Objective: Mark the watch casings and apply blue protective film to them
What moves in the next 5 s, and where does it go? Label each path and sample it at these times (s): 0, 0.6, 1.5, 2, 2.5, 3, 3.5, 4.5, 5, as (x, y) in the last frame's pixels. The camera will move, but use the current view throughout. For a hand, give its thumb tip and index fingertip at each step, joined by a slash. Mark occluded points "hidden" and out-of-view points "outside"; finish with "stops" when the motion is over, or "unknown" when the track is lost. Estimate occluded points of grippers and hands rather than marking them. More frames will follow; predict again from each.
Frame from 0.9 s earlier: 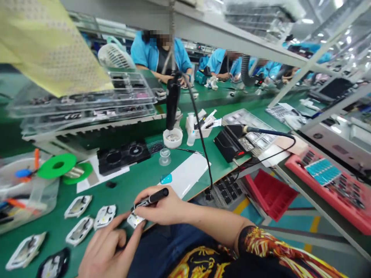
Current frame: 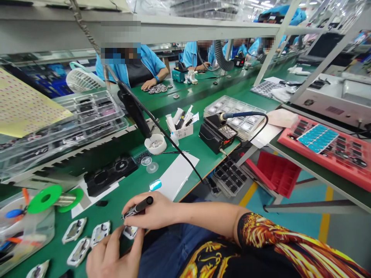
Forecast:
black marker pen: (138, 208) (139, 208) (144, 191) (140, 193) (139, 205) (138, 208) stops
left hand: (138, 235)/(128, 226) (135, 232)/(126, 223) (136, 227)/(125, 222) (136, 228)/(124, 221) stops
right hand: (124, 224)/(123, 218) (124, 224)/(123, 219) (133, 198)/(133, 191) (130, 199)/(133, 194) (127, 218)/(125, 217) stops

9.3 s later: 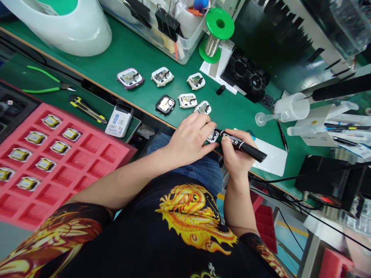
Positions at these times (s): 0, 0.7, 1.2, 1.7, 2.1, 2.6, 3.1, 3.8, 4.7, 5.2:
black marker pen: (242, 145) (243, 145) (243, 144) (242, 145) (253, 144) (259, 143) (252, 142) (283, 161) (261, 173) (276, 169)
left hand: (215, 141)/(214, 128) (216, 141)/(215, 128) (216, 141)/(215, 128) (215, 141)/(214, 128) (216, 142)/(215, 128) (216, 143)/(216, 129) (213, 142)/(222, 130) (228, 148)/(225, 133) (237, 164)/(233, 162) (239, 153)/(241, 146)
right hand: (225, 136)/(226, 131) (225, 136)/(225, 132) (224, 135)/(225, 131) (225, 135)/(225, 131) (237, 135)/(237, 132) (241, 135)/(239, 134) (240, 134)/(237, 137) (298, 160)/(274, 147) (276, 167)/(251, 161) (277, 163)/(272, 154)

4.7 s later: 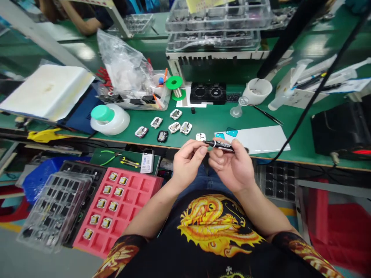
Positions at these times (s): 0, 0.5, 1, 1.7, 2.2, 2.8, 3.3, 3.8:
black marker pen: (225, 147) (259, 142) (266, 137) (257, 136) (263, 148) (224, 165) (206, 173) (204, 167)
black marker cap: (193, 110) (193, 110) (193, 110) (193, 109) (208, 148) (226, 163) (200, 172) hidden
left hand: (206, 148)/(208, 149) (223, 144)/(223, 138) (231, 156)/(230, 149) (197, 112)/(194, 112) (212, 145)/(209, 142) (222, 162)/(223, 158) (205, 166)/(206, 172) (205, 164)/(206, 166)
right hand: (231, 138)/(215, 142) (254, 137)/(250, 132) (262, 130)/(256, 125) (252, 132)/(247, 126) (267, 143)/(253, 137) unknown

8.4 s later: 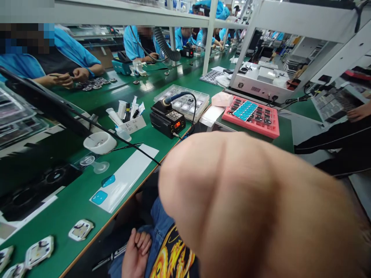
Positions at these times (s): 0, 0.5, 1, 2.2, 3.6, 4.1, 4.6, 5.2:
black marker pen: hidden hidden hidden (145, 212) (155, 131) (156, 131) (157, 130) (174, 168)
black marker cap: hidden hidden hidden (137, 228) hidden (61, 199) stops
small squeeze bottle with blue needle tip: (123, 133) (123, 133) (123, 133) (123, 133) (123, 133) (123, 131) (105, 184) (177, 202)

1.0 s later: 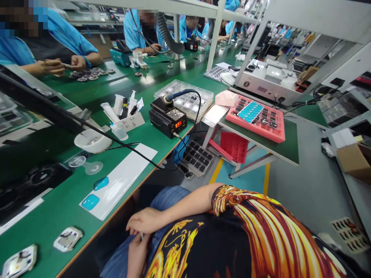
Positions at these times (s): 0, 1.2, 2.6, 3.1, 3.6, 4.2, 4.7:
black marker pen: hidden (141, 216) (154, 131) (155, 130) (156, 130) (173, 172) (169, 179)
black marker cap: hidden (131, 234) hidden (47, 205) stops
small squeeze bottle with blue needle tip: (119, 132) (119, 132) (119, 132) (119, 128) (94, 193) (177, 213) (177, 216)
left hand: (155, 226)/(151, 236) (128, 236)/(133, 236) (82, 157)/(76, 154) (122, 128)/(117, 130) (98, 181)/(94, 179) (172, 205)/(177, 202) (171, 208)/(177, 204)
right hand: (132, 226)/(128, 233) (131, 216)/(138, 219) (147, 127)/(145, 128) (149, 127)/(146, 127) (145, 128)/(147, 126) (167, 174)/(167, 175) (163, 181)/(163, 184)

